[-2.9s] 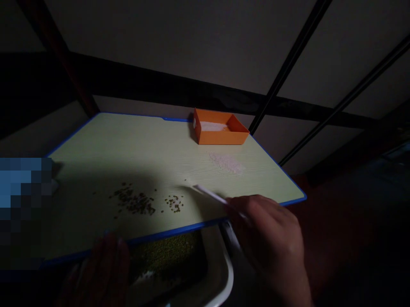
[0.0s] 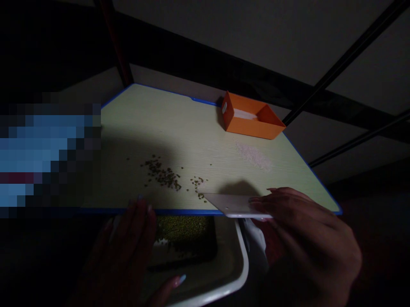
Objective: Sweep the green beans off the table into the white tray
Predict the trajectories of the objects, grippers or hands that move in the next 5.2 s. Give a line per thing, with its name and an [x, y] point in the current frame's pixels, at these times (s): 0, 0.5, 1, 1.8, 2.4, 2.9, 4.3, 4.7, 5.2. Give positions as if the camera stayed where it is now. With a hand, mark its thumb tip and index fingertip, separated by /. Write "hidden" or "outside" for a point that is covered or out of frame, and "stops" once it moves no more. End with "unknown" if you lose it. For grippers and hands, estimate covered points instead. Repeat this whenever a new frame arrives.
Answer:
white plastic scraper: [238, 206] [236, 210] [235, 207] [236, 207] [233, 205] [233, 208] [219, 196] [218, 195] [217, 200]
right hand: [266, 217]/[254, 212] [270, 220]/[253, 216] [266, 218]/[251, 215] [270, 218]/[253, 216] [262, 216]/[249, 217] [264, 219]/[248, 218] [250, 215]/[231, 207] [248, 211]/[231, 205] [248, 216]/[228, 209]

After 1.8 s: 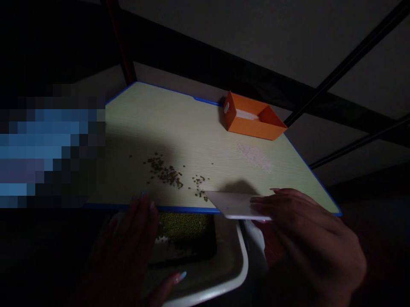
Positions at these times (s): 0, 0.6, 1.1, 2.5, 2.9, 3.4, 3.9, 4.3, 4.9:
white plastic scraper: [238, 206] [235, 203] [235, 206] [221, 194] [220, 193] [219, 198] [215, 195] [215, 191] [213, 184]
small cluster of green beans: [200, 188] [200, 186] [199, 185] [199, 184] [198, 184] [197, 182] [197, 178] [196, 183] [199, 186]
right hand: [271, 217]/[254, 214] [263, 215]/[251, 215] [264, 218]/[250, 217] [252, 214]/[233, 205] [249, 210]/[233, 203] [250, 215]/[231, 207] [244, 212]/[228, 207] [244, 209]/[229, 202] [233, 199]/[225, 194]

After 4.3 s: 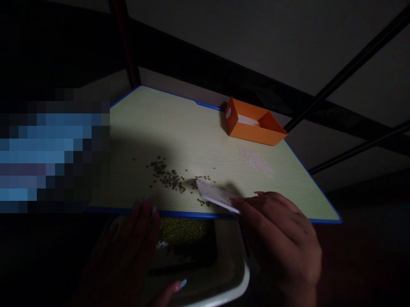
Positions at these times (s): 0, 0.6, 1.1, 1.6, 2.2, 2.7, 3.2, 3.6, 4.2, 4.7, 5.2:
white plastic scraper: [218, 196] [216, 189] [220, 184] [212, 181] [212, 184] [217, 186] [212, 184] [218, 191] [233, 201] [259, 195] [232, 193]
small cluster of green beans: [199, 188] [201, 190] [201, 190] [202, 191] [204, 200] [204, 201] [205, 202] [203, 202] [201, 203] [205, 206] [205, 206]
left hand: [175, 274]/[161, 221] [177, 275]/[160, 220] [176, 273]/[160, 222] [169, 273]/[160, 223] [174, 272]/[162, 221] [175, 274]/[161, 221] [172, 272]/[161, 222] [173, 270]/[162, 221] [174, 275]/[161, 223] [171, 272]/[160, 224] [168, 271]/[151, 217]
right hand: [247, 215]/[233, 207] [237, 204]/[228, 199] [238, 196]/[231, 193] [229, 187]/[220, 187] [236, 188]/[226, 194] [241, 191]/[231, 196] [236, 188]/[225, 194] [242, 192]/[229, 197] [260, 202]/[250, 206] [269, 178]/[266, 176] [240, 177]/[232, 175]

